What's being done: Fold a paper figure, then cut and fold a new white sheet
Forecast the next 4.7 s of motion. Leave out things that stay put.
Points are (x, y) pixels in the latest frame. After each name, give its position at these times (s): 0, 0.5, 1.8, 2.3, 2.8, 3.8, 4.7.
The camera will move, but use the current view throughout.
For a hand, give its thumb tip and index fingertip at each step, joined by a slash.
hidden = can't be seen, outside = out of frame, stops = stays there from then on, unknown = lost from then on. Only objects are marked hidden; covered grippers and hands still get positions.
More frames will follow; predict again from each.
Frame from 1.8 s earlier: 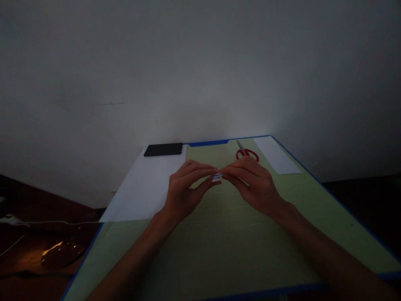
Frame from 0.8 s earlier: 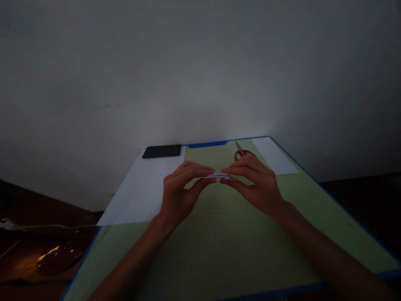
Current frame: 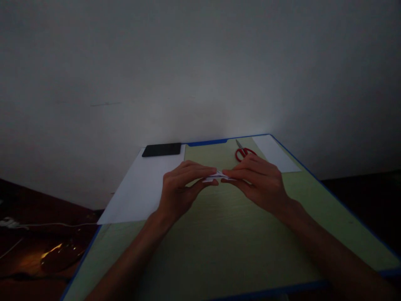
right hand: (226, 180)/(222, 176) (226, 178)/(221, 174) (227, 180)/(226, 184) (228, 180)/(227, 182) (221, 183)/(214, 173) (225, 177)/(220, 172) (225, 177)/(218, 172)

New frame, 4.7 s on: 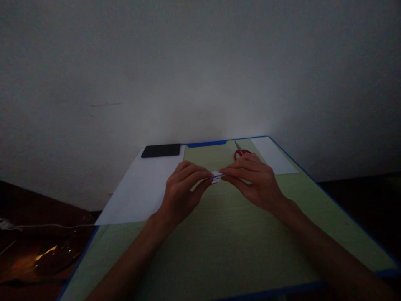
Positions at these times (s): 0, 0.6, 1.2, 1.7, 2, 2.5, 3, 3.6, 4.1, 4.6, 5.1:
white origami frog: (217, 176) (213, 179) (217, 177) (219, 169) (220, 173) (219, 175) (216, 177) (218, 177) (219, 175) (215, 174) (213, 185)
left hand: (214, 180)/(215, 177) (215, 180)/(217, 180) (214, 179)/(212, 179) (215, 176)/(216, 179) (214, 175)/(215, 174) (212, 178)/(212, 173) (209, 174)/(210, 176) (216, 180)/(215, 174) (213, 178)/(215, 177) (208, 173)/(211, 171) (203, 174)/(206, 175)
right hand: (224, 178)/(218, 173) (222, 183)/(218, 180) (220, 180)/(218, 180) (223, 174)/(225, 169) (222, 179)/(225, 174) (226, 176)/(222, 171) (224, 180)/(219, 175) (224, 181)/(220, 177) (222, 178)/(219, 170) (222, 179)/(217, 173) (217, 190)/(213, 182)

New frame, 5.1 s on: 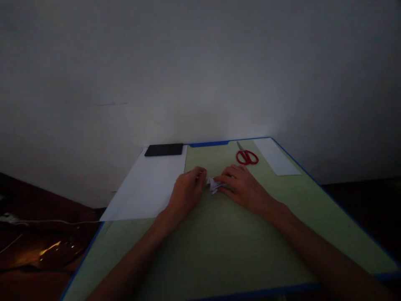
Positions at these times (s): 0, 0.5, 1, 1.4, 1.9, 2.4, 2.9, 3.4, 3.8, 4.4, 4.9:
white origami frog: (214, 185) (210, 185) (211, 186) (212, 177) (217, 173) (218, 172) (216, 166) (215, 168) (216, 169) (208, 153) (207, 154)
left hand: (205, 174)/(208, 174) (194, 167)/(198, 168) (193, 166)/(197, 167) (193, 167)/(197, 167) (192, 167)/(196, 168) (196, 171)/(200, 171) stops
right hand: (218, 190)/(214, 182) (219, 193)/(214, 192) (215, 207)/(210, 193) (216, 212)/(209, 198) (225, 186)/(220, 179) (224, 189)/(221, 174) (227, 190)/(222, 181) (221, 186)/(219, 167) (222, 186)/(220, 173) (222, 186)/(220, 176) (208, 169)/(212, 152)

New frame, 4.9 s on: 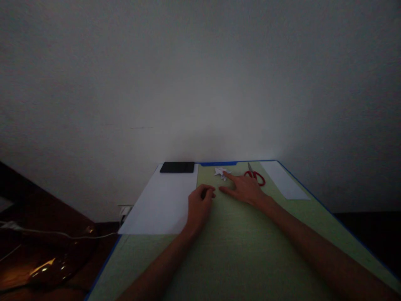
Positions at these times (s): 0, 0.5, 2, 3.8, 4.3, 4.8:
white origami frog: (221, 173) (218, 168) (244, 173) (277, 161) (276, 165) (276, 165)
white paper strip: (284, 180) (284, 180) (284, 169) (334, 220) (346, 233) (354, 242)
left hand: (210, 191)/(214, 191) (211, 191)/(215, 191) (243, 171)/(241, 173) (280, 155)/(272, 155) (354, 254)/(348, 231) (370, 268)/(362, 239)
right hand: (221, 187)/(224, 171) (225, 187)/(228, 178) (276, 187)/(273, 180) (361, 248)/(350, 238) outside/(388, 238) outside/(389, 241)

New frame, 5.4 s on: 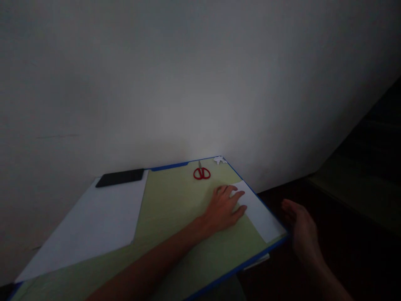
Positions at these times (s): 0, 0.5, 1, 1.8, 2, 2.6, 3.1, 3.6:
white paper sheet: (98, 217) (98, 217) (92, 226) (84, 214) (89, 208) (88, 201) (90, 179) (83, 171)
left hand: (245, 207)/(245, 192) (106, 193)/(111, 194) (32, 244)/(43, 238) (90, 247)/(99, 242) (97, 246)/(105, 241) (114, 231)/(118, 215) (123, 225)/(125, 210) (122, 226)/(125, 210)
right hand: (291, 202)/(285, 200) (133, 240)/(132, 234) (100, 265)/(101, 248) (100, 223)/(101, 224) (101, 212)/(107, 216) (100, 200)/(103, 199) (92, 162)/(97, 164) (87, 142)/(91, 143)

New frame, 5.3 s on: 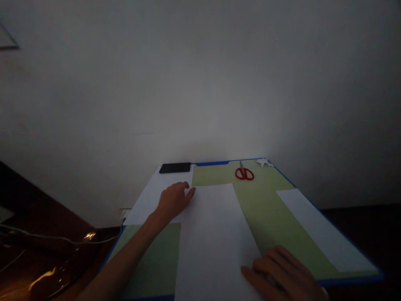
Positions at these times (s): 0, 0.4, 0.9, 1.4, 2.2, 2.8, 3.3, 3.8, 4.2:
white paper sheet: (213, 234) (209, 229) (212, 230) (227, 229) (215, 207) (210, 219) (214, 217) (211, 218) (210, 214)
left hand: (193, 189)/(187, 191) (204, 189)/(200, 188) (199, 192)/(197, 189) (201, 190)/(197, 189) (194, 182)/(193, 176) (195, 179)/(193, 176) (199, 183)/(194, 174) (193, 176)/(193, 175) (185, 176)/(183, 177)

